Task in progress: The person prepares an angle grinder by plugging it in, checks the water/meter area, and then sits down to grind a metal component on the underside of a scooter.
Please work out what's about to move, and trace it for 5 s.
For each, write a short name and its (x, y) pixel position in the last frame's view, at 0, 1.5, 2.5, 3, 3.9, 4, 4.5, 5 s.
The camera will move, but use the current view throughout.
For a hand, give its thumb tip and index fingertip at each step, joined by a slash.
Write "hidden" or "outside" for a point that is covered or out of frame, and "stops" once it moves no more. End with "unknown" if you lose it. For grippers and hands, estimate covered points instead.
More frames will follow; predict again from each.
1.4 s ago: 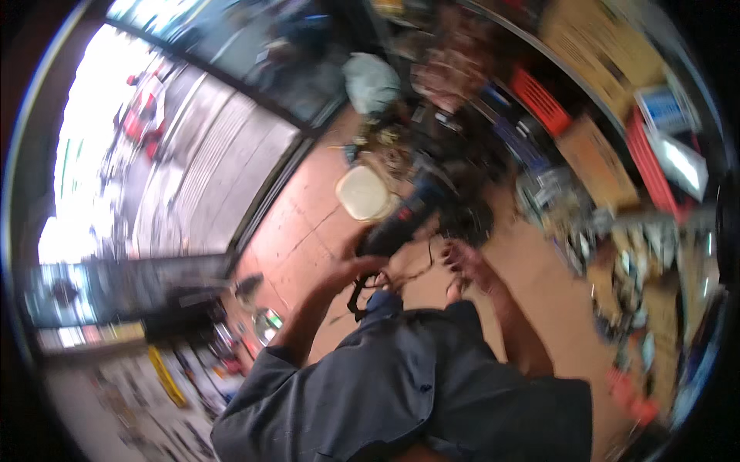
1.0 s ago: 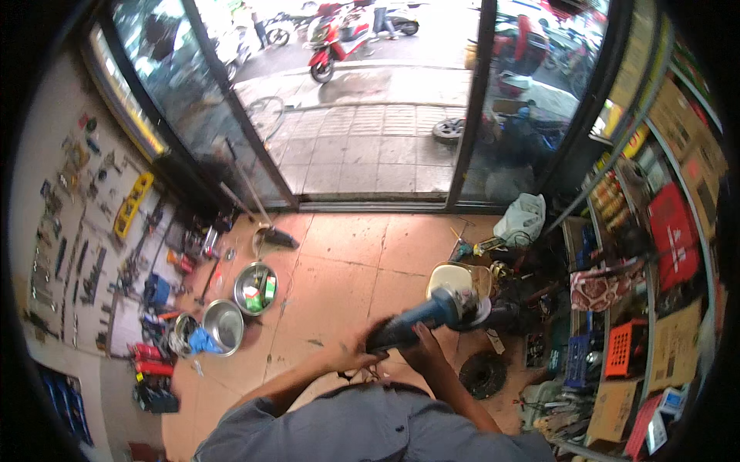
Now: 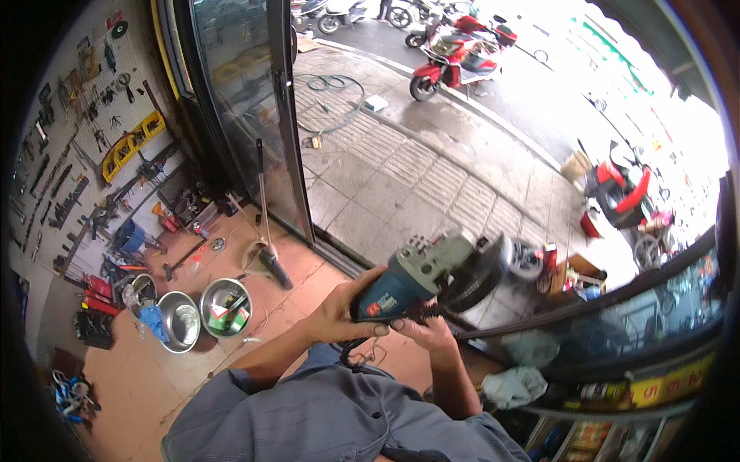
blue angle grinder with black cord: (410, 281) (491, 298) (603, 290) (630, 295) (539, 336) (535, 337) (564, 304) (565, 311)
left hand: (385, 332)/(388, 269) (419, 377)/(443, 372) (87, 188)/(100, 157) (239, 135)/(237, 119) (214, 65)/(250, 45) (220, 52)/(253, 31) outside (217, 124)/(229, 116)
right hand: (393, 326)/(393, 286) (473, 313)/(494, 290) (629, 325)/(634, 262) (640, 355)/(669, 283) (506, 402)/(577, 322) (494, 395)/(571, 318) (555, 311)/(587, 269) (530, 341)/(567, 275)

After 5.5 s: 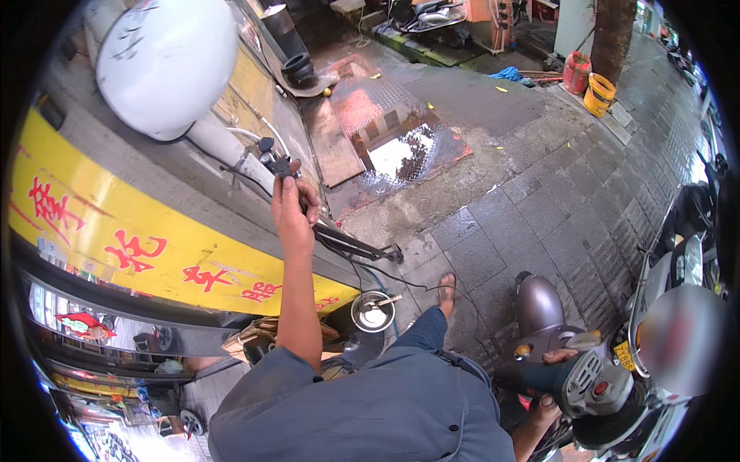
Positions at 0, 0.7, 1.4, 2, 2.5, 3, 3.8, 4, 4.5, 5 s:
blue angle grinder with black cord: (561, 379) (544, 366) (527, 321) (452, 153) (474, 52) (493, 34) (463, 14) (460, 17) (457, 28) (451, 45)
white power strip: hidden (362, 69) (362, 69) (362, 69) (362, 69) (362, 69) (375, 81) (374, 89) (435, 48) (422, 64)
left hand: (288, 179)/(299, 165) (238, 188)/(262, 178) (140, 83)/(229, 17) (439, 113)/(456, 101) (374, 79)/(374, 83) (363, 75)/(351, 76) (370, 132)/(369, 132) (374, 136)/(368, 141) (413, 97)/(424, 94) (430, 57)/(416, 64)
right hand: (539, 398)/(561, 355) (531, 394)/(541, 334) (536, 357)/(522, 289) (455, 151)/(443, 140) (476, 54)/(471, 51) (497, 32)/(491, 35) (464, 12)/(461, 17) (462, 15)/(455, 22) (463, 22)/(450, 36) (459, 40)/(447, 54)

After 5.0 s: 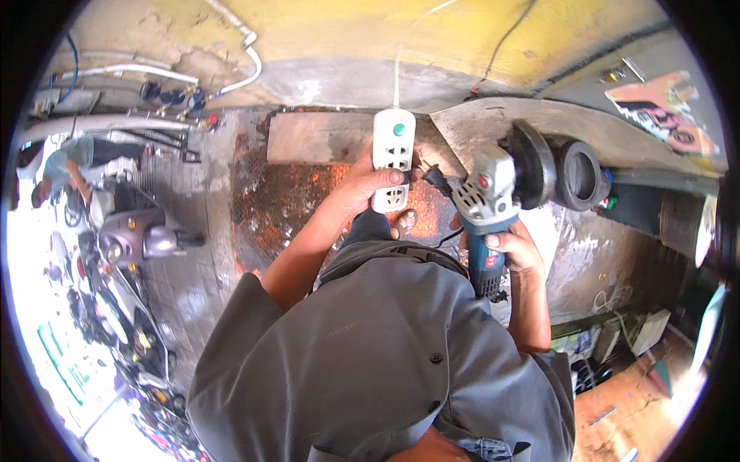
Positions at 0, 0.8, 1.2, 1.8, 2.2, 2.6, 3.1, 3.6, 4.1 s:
blue angle grinder with black cord: (488, 219) (476, 215) (474, 202) (471, 184) (471, 180) (485, 179) (574, 224) (615, 254) (596, 216)
white power strip: (392, 159) (411, 113) (283, 100) (270, 103) (337, 102) (356, 107) (402, 125) (409, 127) (430, 131)
left hand: (401, 172)/(410, 144) (432, 176)/(430, 116) (429, 165)/(429, 102) (430, 159)/(431, 105) (438, 162)/(437, 108) (450, 153)/(444, 108) (425, 131)/(422, 118) (437, 104)/(437, 102) (514, 148)/(517, 147)
right hand: (492, 242)/(469, 208) (484, 217)/(456, 202) (486, 203)/(452, 190) (484, 167)/(448, 163) (482, 165)/(453, 162) (495, 163)/(467, 156) (597, 193)/(566, 180) (636, 247)/(612, 223) (624, 211)/(595, 173)

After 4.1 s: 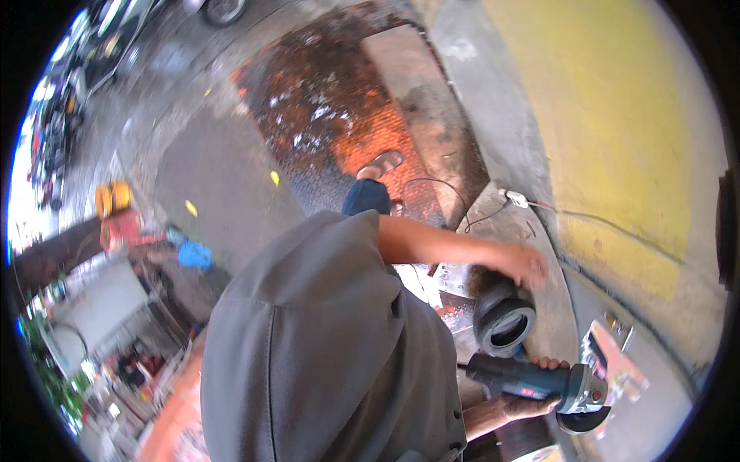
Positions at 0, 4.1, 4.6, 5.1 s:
white power strip: (516, 199) outside outside outside

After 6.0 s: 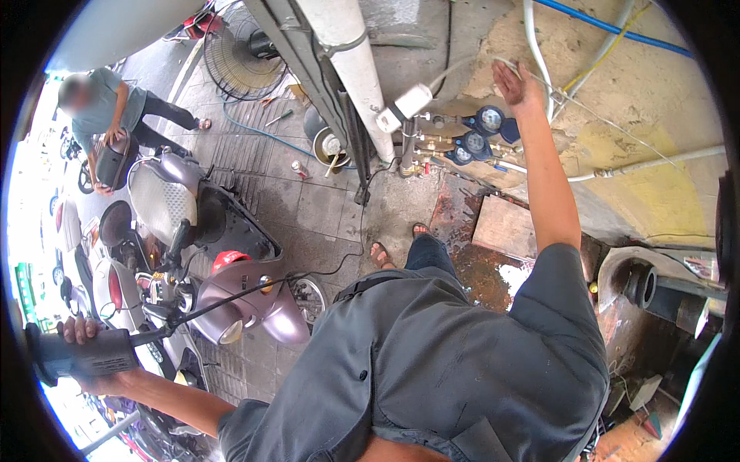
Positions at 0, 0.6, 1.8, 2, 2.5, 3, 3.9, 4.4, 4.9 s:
blue angle grinder with black cord: (75, 353) (101, 310) (177, 325) (193, 334) (211, 337) (221, 341) (255, 316) (268, 270) (257, 198)
white power strip: (404, 107) (441, 139) (423, 138) (429, 138) (409, 99) stops
left hand: (74, 352)/(65, 333) (107, 328)/(105, 292) (192, 342)/(184, 301) (199, 349)/(193, 310) (213, 354)/(208, 315) (229, 353)/(224, 315) (286, 316)/(273, 301) (297, 282)/(265, 289) (291, 321)/(288, 318)
right hand: (520, 65)/(511, 64) (507, 79)/(494, 85) (424, 106)/(427, 107) (430, 106)/(429, 120) (447, 71)/(436, 78) (441, 84)/(442, 80) (390, 137)/(395, 144) (267, 281)/(267, 268) (241, 202)/(244, 194)

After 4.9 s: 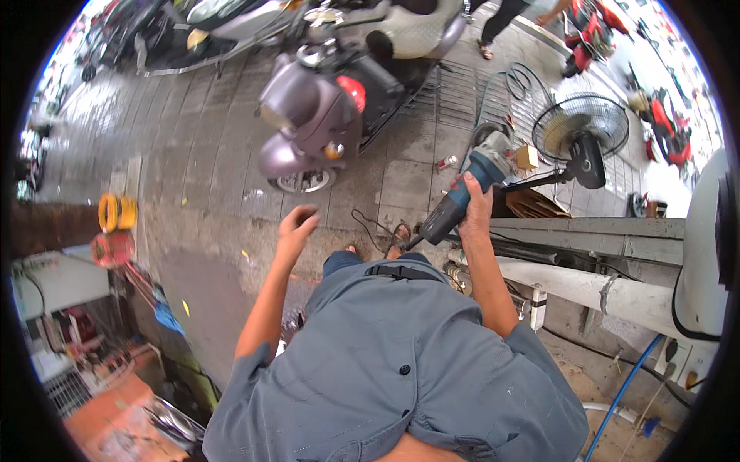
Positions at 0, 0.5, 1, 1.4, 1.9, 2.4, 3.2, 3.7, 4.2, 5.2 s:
blue angle grinder with black cord: (468, 191) (481, 158) (456, 125) (442, 135) (453, 148) (422, 153) (416, 129) (415, 131) (414, 135) (396, 141)
left hand: (317, 219)/(316, 210) (394, 173)/(394, 163) (386, 129)/(386, 119) (384, 137)/(379, 131) (414, 188)/(412, 188) (401, 157)/(400, 161) (415, 130)/(412, 131) (417, 140)/(409, 140) (412, 148)/(414, 151) (405, 130)/(396, 141)
right hand: (467, 173)/(469, 170) (484, 143)/(480, 145) (460, 111)/(455, 117) (446, 121)/(441, 128) (450, 140)/(449, 147) (422, 144)/(417, 150) (413, 120)/(410, 127) (412, 121)/(408, 127) (410, 127)/(409, 132) (395, 128)/(388, 133)

